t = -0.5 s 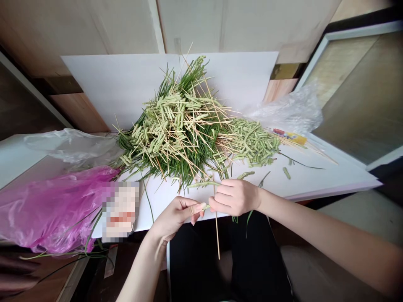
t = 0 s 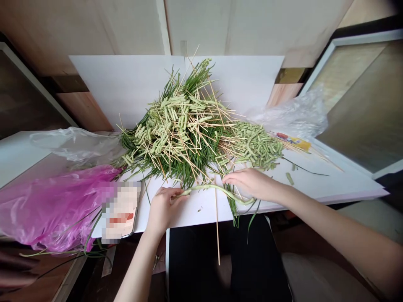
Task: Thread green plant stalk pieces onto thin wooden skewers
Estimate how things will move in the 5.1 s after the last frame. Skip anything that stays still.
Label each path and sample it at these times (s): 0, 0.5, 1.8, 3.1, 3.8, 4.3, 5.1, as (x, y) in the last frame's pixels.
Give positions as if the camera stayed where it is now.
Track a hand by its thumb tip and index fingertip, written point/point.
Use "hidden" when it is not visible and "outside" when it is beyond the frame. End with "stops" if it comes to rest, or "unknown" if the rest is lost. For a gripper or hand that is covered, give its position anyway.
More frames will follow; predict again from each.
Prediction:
long green bean: (224, 190) (222, 202) (235, 210) (216, 193) (216, 195) (221, 191) (228, 188)
left hand: (187, 195)/(185, 193) (206, 204)/(205, 200) (206, 208)/(205, 208) (197, 200)/(196, 190) (195, 200)/(195, 194) (200, 197)/(195, 207) (169, 174)/(169, 173)
right hand: (230, 177)/(225, 183) (194, 189)/(189, 196) (200, 205)/(215, 213) (188, 180)/(200, 201) (205, 194)/(212, 206) (208, 192)/(215, 200) (217, 186)/(209, 180)

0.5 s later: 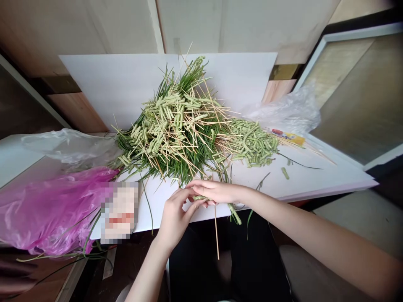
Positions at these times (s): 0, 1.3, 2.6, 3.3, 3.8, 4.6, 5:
long green bean: (219, 199) (231, 206) (213, 190) (213, 193) (218, 189) (225, 185) (211, 184)
left hand: (203, 202)/(202, 198) (204, 205)/(202, 205) (194, 198)/(193, 189) (192, 198)/(192, 193) (198, 195)/(193, 205) (165, 174)/(166, 173) (197, 183)/(195, 173)
right hand: (191, 188)/(187, 195) (197, 202)/(213, 210) (184, 178)/(197, 199) (202, 191)/(209, 203) (205, 190)/(212, 198) (214, 184)/(206, 179) (205, 191)/(191, 176)

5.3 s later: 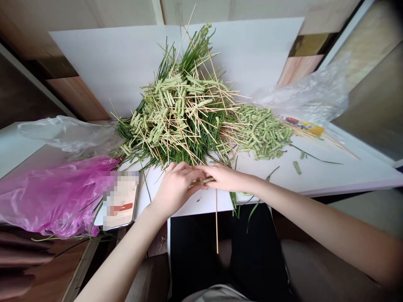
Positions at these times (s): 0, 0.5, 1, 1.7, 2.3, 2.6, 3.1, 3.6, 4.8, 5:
long green bean: (213, 180) (214, 175) (210, 177) (221, 177) (189, 174) (205, 176) (204, 179) (210, 181) (262, 142) hidden
left hand: (206, 186)/(204, 177) (192, 181)/(193, 179) (192, 183)/(194, 181) (205, 190)/(199, 199) (174, 166)/(174, 164) (163, 168)/(165, 167) (197, 183)/(197, 175) (206, 186)/(205, 186) (201, 189)/(200, 201) (196, 179)/(195, 175)
right hand: (204, 185)/(188, 170) (212, 179)/(212, 181) (205, 178)/(201, 178) (216, 172)/(218, 180) (184, 177)/(177, 170) (203, 177)/(202, 174) (211, 179)/(208, 178) (210, 183)/(216, 192) (255, 146)/(251, 150) (236, 165)/(229, 166)

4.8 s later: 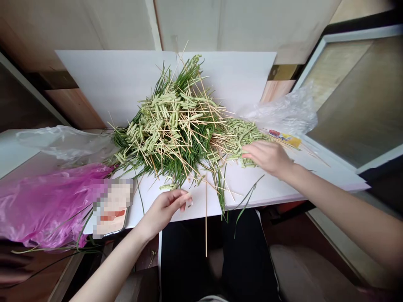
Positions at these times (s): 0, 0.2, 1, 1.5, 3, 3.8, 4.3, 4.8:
long green bean: hidden hidden (226, 195) (227, 195) (221, 211) (247, 192) (224, 216) (225, 214)
left hand: (190, 195)/(190, 207) (188, 187)/(186, 183) (195, 204)/(192, 199) (183, 201)/(182, 200) (210, 213)/(211, 219) (184, 194)/(182, 192) (219, 215)/(216, 212) (213, 213)/(208, 211)
right hand: (238, 157)/(236, 160) (223, 173)/(217, 175) (203, 183)/(197, 185) (204, 182)/(198, 184) (209, 210)/(217, 220) (238, 188)/(239, 199) (207, 205)/(201, 197) (212, 210)/(220, 226)

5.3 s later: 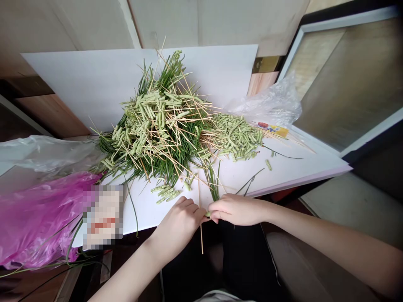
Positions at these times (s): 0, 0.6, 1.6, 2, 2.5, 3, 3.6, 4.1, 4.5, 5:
long green bean: (219, 212) (229, 226) (215, 212) (212, 207) (215, 214) (233, 228) (225, 196) (210, 198) (208, 205) (207, 211)
left hand: (207, 217)/(201, 222) (220, 246)/(212, 266) (212, 217)/(206, 206) (204, 209)/(200, 207) (211, 213)/(208, 220) (206, 246)/(198, 274) (179, 185)/(178, 180) (206, 204)/(202, 198) (202, 203)/(201, 203) (200, 208)/(200, 209)
right hand: (211, 216)/(218, 225) (219, 230)/(223, 226) (204, 200)/(204, 208) (208, 200)/(213, 217) (205, 208)/(218, 221) (233, 229)/(247, 241) (222, 181)/(220, 192) (212, 188)/(208, 196) (209, 197)/(206, 200) (203, 208)/(215, 220)

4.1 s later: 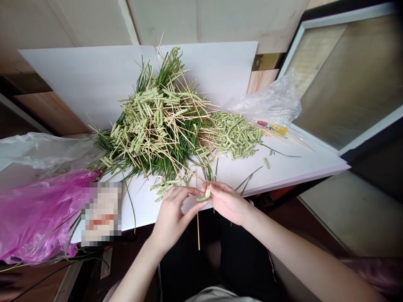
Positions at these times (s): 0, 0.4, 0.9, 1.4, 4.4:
long green bean: (207, 195) (204, 202) (203, 208) (205, 221) hidden
left hand: (203, 202)/(198, 195) (199, 200)/(198, 201) (197, 205)/(196, 207) (205, 221)/(203, 229) unknown
right hand: (208, 186)/(205, 193) (205, 194)/(203, 198) (199, 205)/(211, 217) (209, 219)/(218, 231) (296, 131)/(300, 129)

